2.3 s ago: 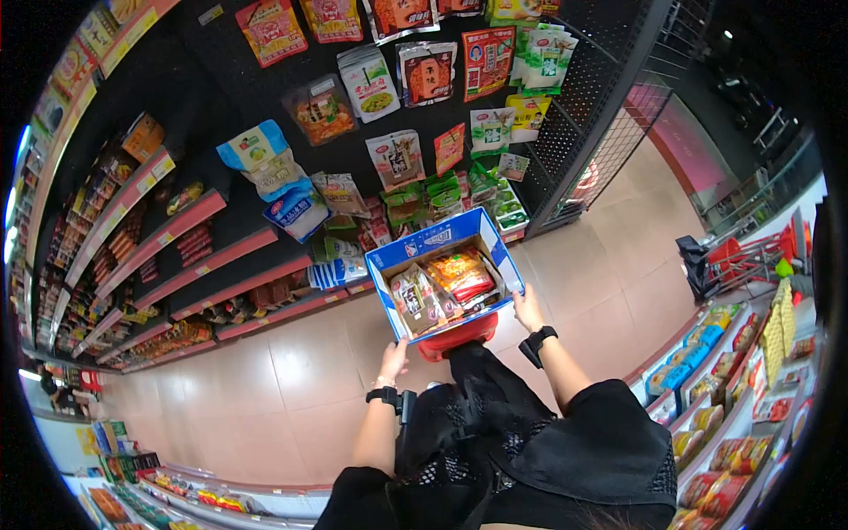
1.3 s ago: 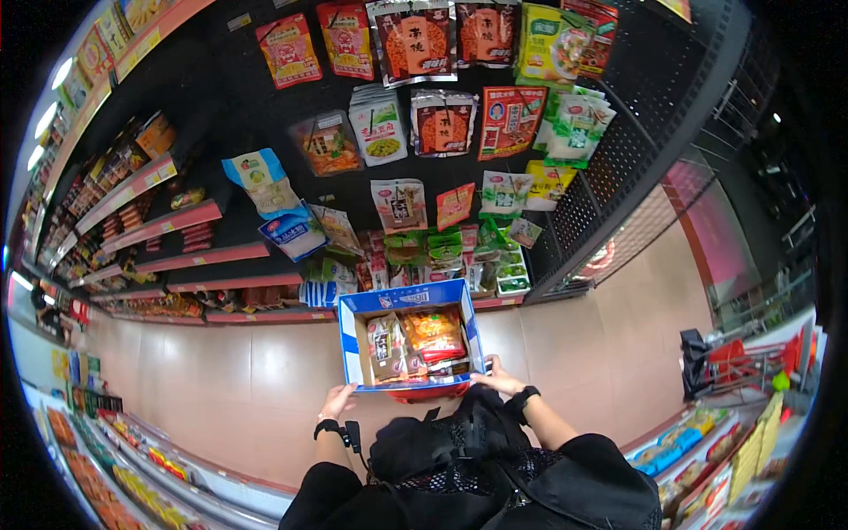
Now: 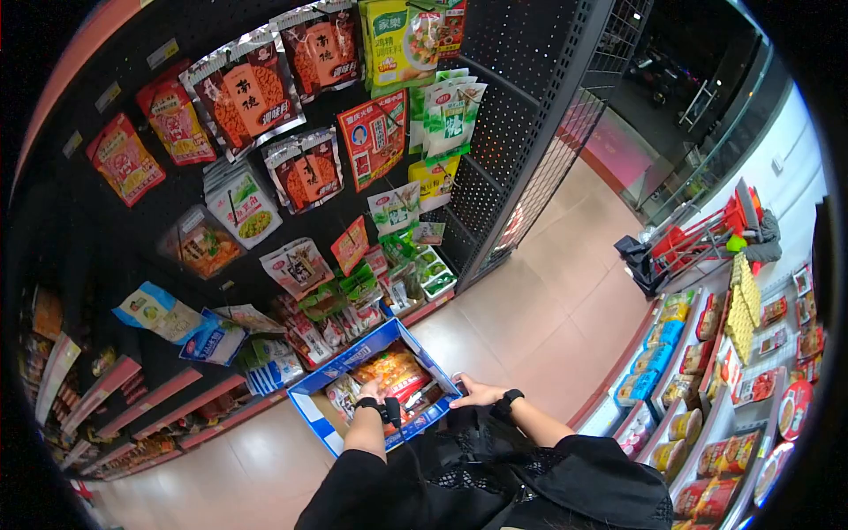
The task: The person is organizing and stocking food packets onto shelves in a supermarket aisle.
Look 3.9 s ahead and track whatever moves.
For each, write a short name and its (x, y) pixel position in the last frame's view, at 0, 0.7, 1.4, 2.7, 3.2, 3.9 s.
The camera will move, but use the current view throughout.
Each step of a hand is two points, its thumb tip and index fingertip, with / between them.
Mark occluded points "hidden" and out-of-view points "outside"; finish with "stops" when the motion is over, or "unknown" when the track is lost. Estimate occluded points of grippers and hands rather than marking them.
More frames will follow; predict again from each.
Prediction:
blue cardboard box: (375, 394) (365, 397) (359, 412) stops
clear packet of orange food: (392, 374) (360, 399) (342, 412) (397, 427) (398, 428) (392, 435)
left hand: (378, 369)/(377, 376) (351, 421)/(354, 414) (346, 421)/(330, 398) (387, 424)/(386, 414) (389, 426)/(387, 414) (385, 430)/(380, 413)
right hand: (450, 403)/(450, 378) (394, 365)/(404, 350) (374, 416)/(360, 377) (393, 372)/(391, 372) (394, 373)/(391, 372) (389, 399)/(389, 393)

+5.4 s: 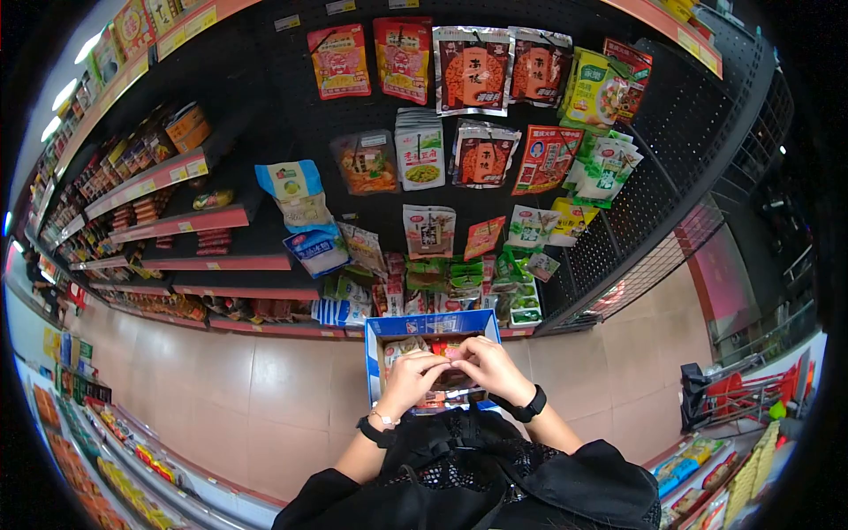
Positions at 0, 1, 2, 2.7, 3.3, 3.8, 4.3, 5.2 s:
clear packet of orange food: (441, 352) (364, 198) (369, 169) stops
stack of red and yellow pickle packets: hidden (459, 359) (459, 359) (459, 359) (459, 359) (463, 359) (459, 362) (436, 323)
left hand: (447, 364)/(447, 356) (347, 171)/(345, 169) (351, 145)/(349, 142) (382, 373)/(365, 347) (376, 367)/(370, 356) (458, 362)/(457, 359) (459, 361)/(453, 368) (413, 362)/(416, 350)
right hand: (459, 362)/(460, 352) (489, 370)/(506, 341) (489, 370)/(507, 344) (489, 369)/(505, 339) (497, 377)/(506, 352) (501, 383)/(506, 378) (500, 386)/(505, 381) (474, 362)/(472, 344)

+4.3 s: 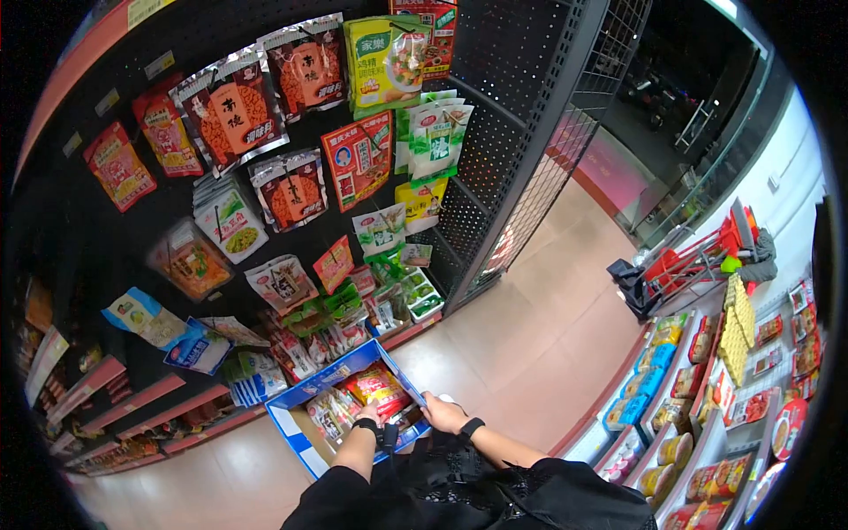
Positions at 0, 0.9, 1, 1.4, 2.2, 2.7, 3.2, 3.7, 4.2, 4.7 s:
stack of red and yellow pickle packets: (378, 391) (314, 396) (321, 405) (327, 421) (370, 437) (383, 438) (391, 443) (381, 447) (367, 458) (330, 466)
left hand: (376, 392)/(376, 400) (309, 451)/(308, 435) (314, 456)/(312, 441) (336, 450)/(324, 433) (370, 453)/(355, 436) (381, 458)/(369, 434) (387, 462)/(375, 440) (372, 459)/(365, 452) (347, 478)/(339, 470) (339, 467)/(314, 443)
right hand: (422, 405)/(426, 397) (371, 416)/(361, 397) (354, 430)/(342, 406) (353, 441)/(340, 407) (382, 414)/(381, 401) (392, 412)/(392, 404) (411, 419)/(410, 415) (399, 441)/(398, 434) (395, 420)/(392, 413) (336, 474)/(337, 464)

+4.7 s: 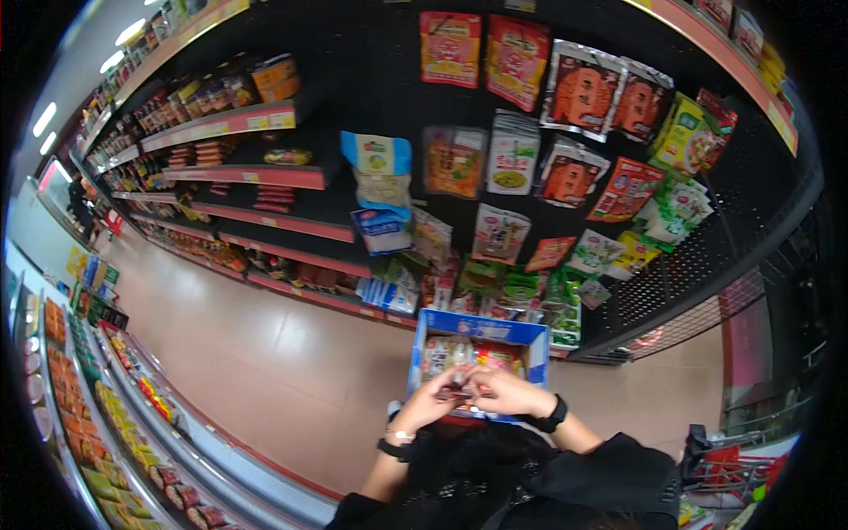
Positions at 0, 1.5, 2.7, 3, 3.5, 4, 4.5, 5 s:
stack of red and yellow pickle packets: (457, 391) (432, 450) (287, 308) (349, 251) (437, 113) (446, 95) stops
left hand: (459, 397)/(459, 365) (420, 459)/(424, 455) (261, 286)/(265, 282) (315, 203)/(319, 199) (411, 47)/(413, 51) (422, 28)/(426, 34) stops
right hand: (474, 398)/(481, 391) (432, 465)/(437, 459) (280, 311)/(298, 283) (343, 275)/(350, 267) (432, 141)/(439, 141) (438, 118)/(445, 121) (448, 119)/(454, 122) (448, 120)/(455, 120)

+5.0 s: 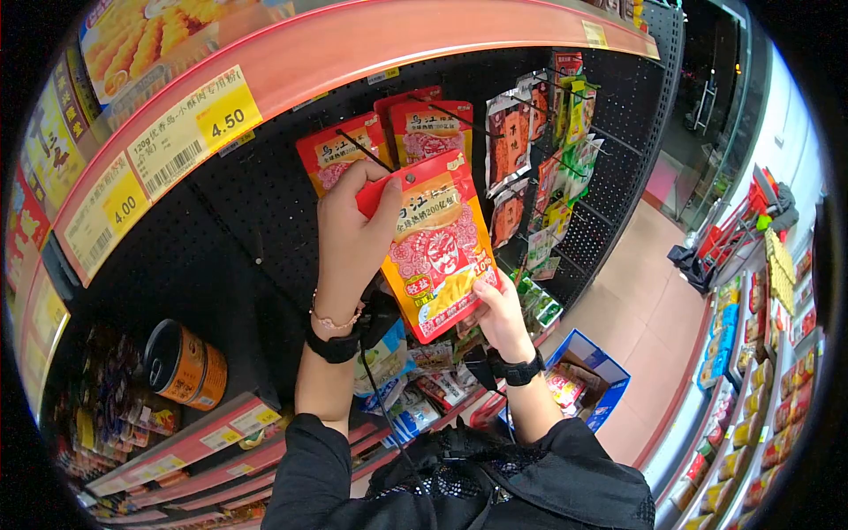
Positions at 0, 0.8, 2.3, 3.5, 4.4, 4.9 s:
blue cardboard box: (578, 382) (578, 382) (578, 382) (573, 398) (577, 390) (588, 388)
stack of red and yellow pickle packets: (432, 246) (354, 172) (361, 178) stops
red and yellow pickle packet: (563, 390) (563, 390) (563, 390) (563, 390) (545, 390) (569, 388)
left hand: (394, 178)/(388, 184) (335, 144)/(320, 135) (515, 415)/(545, 419) (522, 426)/(494, 399) (544, 444)/(508, 431) (545, 439)/(518, 426)
right hand: (476, 276)/(466, 267) (522, 341)/(521, 330) (568, 436)/(566, 437) (619, 403)/(612, 400) (551, 398)/(549, 405) (565, 388)/(562, 390)

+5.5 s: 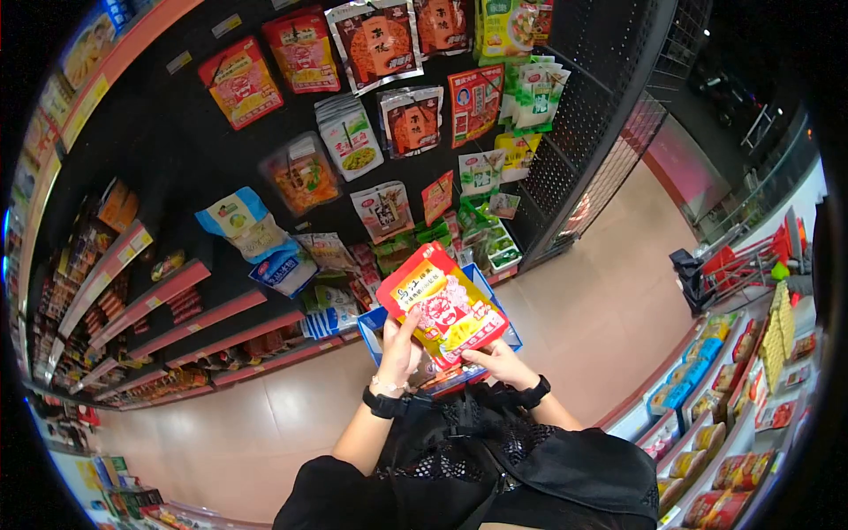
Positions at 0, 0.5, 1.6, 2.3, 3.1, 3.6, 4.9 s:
red and yellow pickle packet: (443, 306) (433, 316) (449, 336) (452, 339) (446, 345) (437, 342) (303, 192)
left hand: (422, 307)/(420, 292) (418, 309)/(410, 298) (441, 325)/(435, 309) (440, 346)/(437, 331) (439, 368)/(436, 347) (429, 370)/(427, 352) (304, 219)/(307, 206)
right hand: (464, 352)/(456, 330) (484, 300)/(476, 294) (463, 306)/(462, 303) (468, 339)/(475, 332) (465, 319)/(465, 321) (458, 306)/(460, 305) (429, 358)/(441, 346)

